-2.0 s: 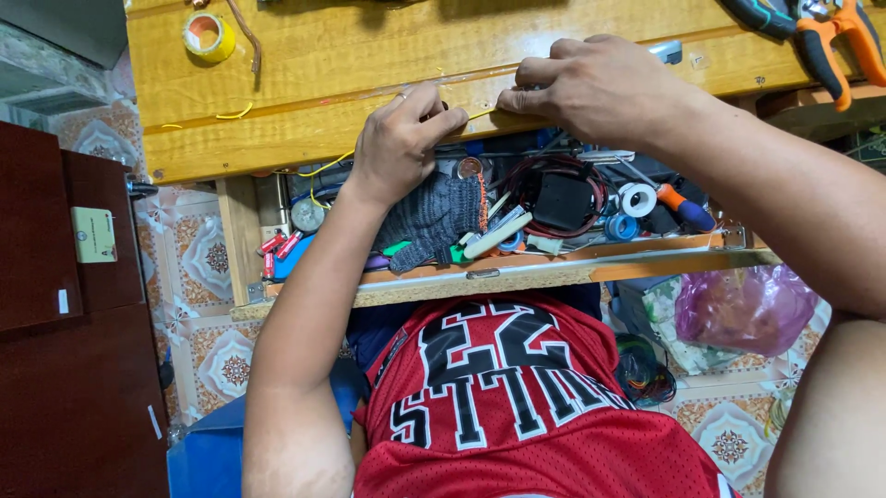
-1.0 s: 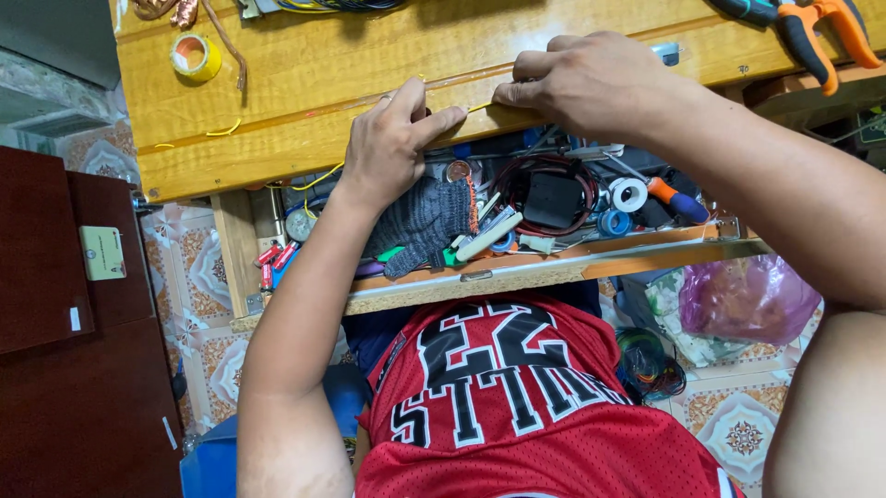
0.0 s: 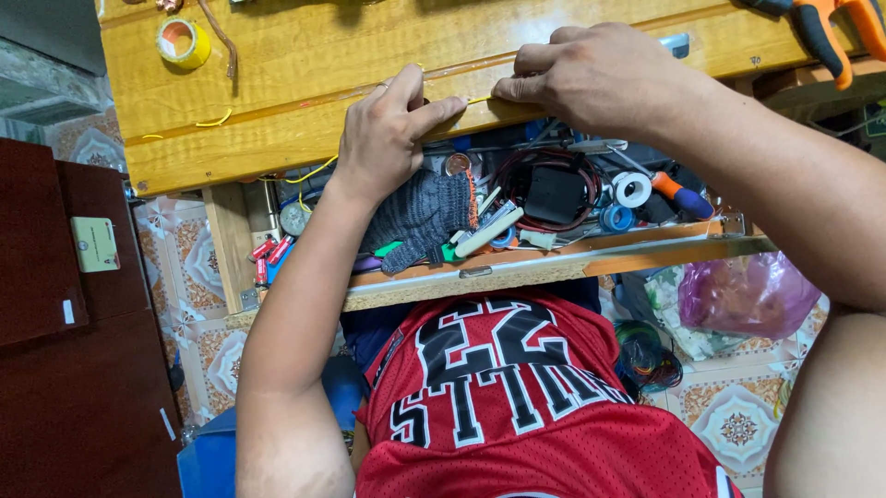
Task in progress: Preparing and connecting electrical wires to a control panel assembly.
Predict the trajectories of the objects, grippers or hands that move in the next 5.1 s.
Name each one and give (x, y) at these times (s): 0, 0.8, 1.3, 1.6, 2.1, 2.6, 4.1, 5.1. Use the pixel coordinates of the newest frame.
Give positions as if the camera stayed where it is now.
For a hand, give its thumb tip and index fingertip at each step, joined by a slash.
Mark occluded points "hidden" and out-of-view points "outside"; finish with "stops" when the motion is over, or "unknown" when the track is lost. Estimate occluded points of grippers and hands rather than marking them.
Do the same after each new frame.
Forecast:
thin yellow insulated wire: (476, 101) (473, 102) (474, 99) (474, 98) (475, 99) (475, 99) (514, 82) (386, 134)
silver utility knife: (671, 47) (657, 25) (669, 24) (675, 30) (688, 31) (698, 26) hidden (711, 36)
left hand: (425, 118)/(461, 99) (424, 116)/(460, 101) (421, 113)/(462, 99) (421, 113)/(459, 100) (421, 115)/(457, 103) (427, 111)/(457, 100) (499, 94)/(502, 83) (486, 93)/(489, 107)
right hand: (536, 104)/(494, 83) (520, 101)/(491, 85) (539, 98)/(498, 76) (552, 94)/(500, 78) (556, 95)/(505, 72) (556, 92)/(516, 77) (575, 86)/(554, 72) (564, 100)/(531, 77)

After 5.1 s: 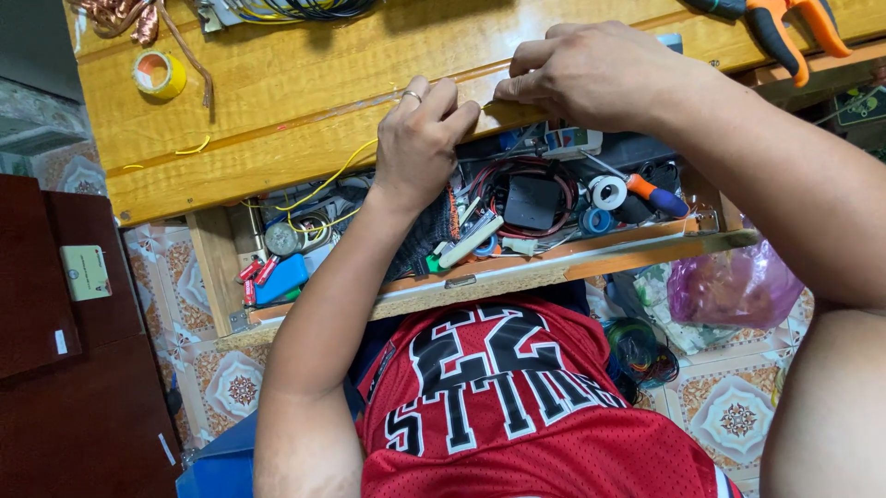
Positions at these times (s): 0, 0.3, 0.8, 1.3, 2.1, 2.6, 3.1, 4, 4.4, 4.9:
silver utility knife: (667, 43) (660, 25) (667, 22) (714, 6) (672, 23) (678, 23) (676, 18) (706, 20) (694, 21) (692, 18)
left hand: (455, 108)/(458, 121) (449, 109)/(456, 121) (445, 112)/(455, 120) (435, 110)/(452, 122) (461, 116)/(478, 105) (457, 116)/(478, 106) (446, 117)/(478, 104) (454, 115)/(484, 100) stops
right hand: (533, 110)/(500, 89) (533, 108)/(496, 96) (547, 99)/(501, 90) (581, 88)/(534, 68) (543, 98)/(505, 89) (543, 95)/(507, 87) (549, 93)/(504, 84) (569, 96)/(526, 75) (558, 92)/(517, 78) (560, 93)/(517, 82)

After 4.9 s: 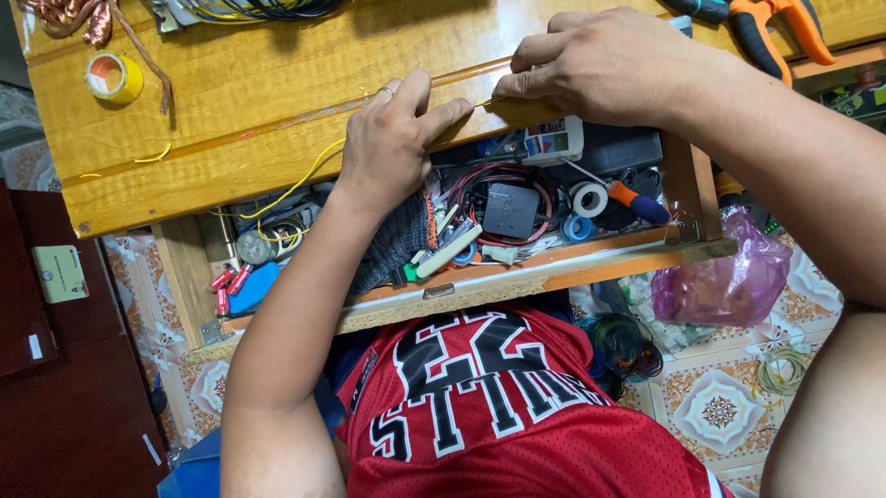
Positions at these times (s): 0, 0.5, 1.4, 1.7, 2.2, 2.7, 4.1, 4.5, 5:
silver utility knife: (678, 25) (677, 24) (679, 18) (685, 14) (692, 16) (715, 7) (697, 35) (705, 32) (710, 58)
right hand: (542, 100)/(498, 88) (537, 95)/(496, 86) (534, 98)/(494, 87) (551, 93)/(504, 79) (554, 95)/(504, 82) (589, 81)/(532, 65) (555, 99)/(513, 79) (566, 95)/(518, 73) (578, 98)/(515, 83)

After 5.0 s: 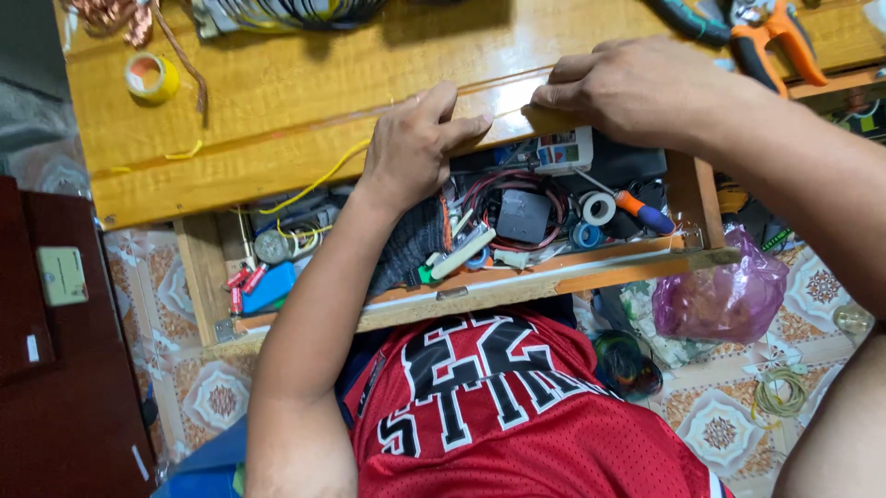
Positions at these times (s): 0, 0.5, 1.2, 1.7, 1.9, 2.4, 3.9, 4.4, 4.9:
thin yellow insulated wire: (349, 155) (346, 159) (356, 183) (371, 219) (371, 220) (372, 228) (242, 177) (237, 204) (340, 182)
silver utility knife: (721, 65) (563, 47) (589, 19) (608, 76) stops
left hand: (463, 130)/(486, 122) (439, 139)/(488, 107) (516, 82)/(503, 95) (528, 87)/(521, 81) (539, 89)/(534, 86) (463, 32)/(473, 33) outside outside (334, 167)/(335, 150)
right hand: (591, 108)/(532, 93) (588, 55)/(551, 30) (571, 37)/outside (553, 82)/(536, 21) (553, 85)/outside (531, 105)/(521, 39) (413, 148)/(403, 105) (336, 181)/(338, 175) (366, 160)/(361, 163)

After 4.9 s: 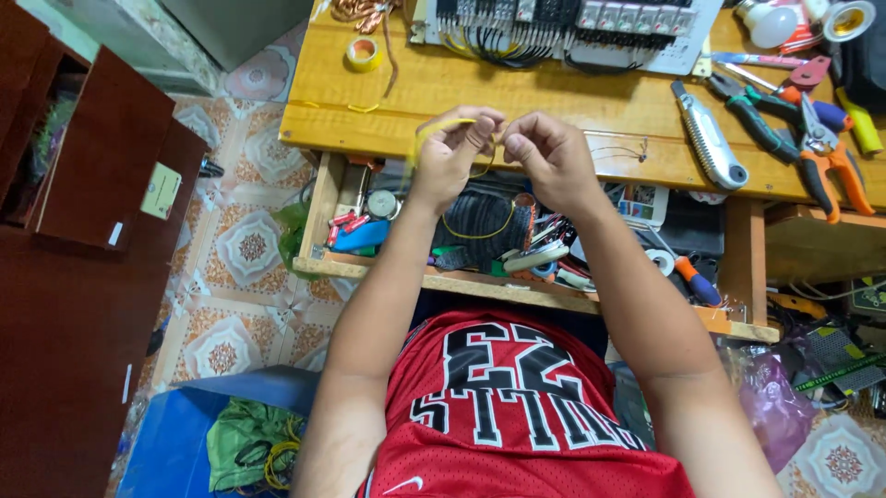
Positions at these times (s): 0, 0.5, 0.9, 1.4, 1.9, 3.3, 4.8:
thin yellow insulated wire: (487, 141) (453, 132) (386, 113) (248, 192) (195, 295) (316, 227) (226, 237)
left hand: (496, 123)/(499, 114) (371, 54)/(383, 66) (233, 39)/(244, 62) unknown
right hand: (509, 134)/(503, 137) (493, 161)/(506, 167) (488, 164)/(498, 170) (482, 184)/(487, 186) (486, 174)/(490, 177) (457, 168)/(459, 160) (262, 205)/(260, 203)

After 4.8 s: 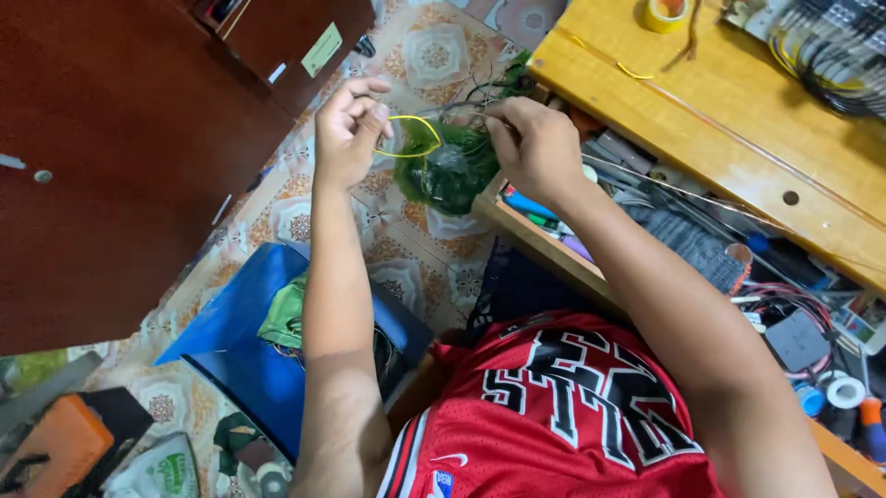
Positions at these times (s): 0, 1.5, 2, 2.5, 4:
thin yellow insulated wire: (435, 136) (437, 140) (427, 129) (579, 102) (820, 152)
left hand: (385, 104)/(388, 93) (158, 197)/(158, 196) (339, 158)/(340, 147) (447, 51)/(460, 31) (839, 170)/(853, 151)
right hand: (490, 123)/(485, 117) (460, 161)/(464, 166) (511, 124)/(507, 126) (687, 105)/(670, 113) outside

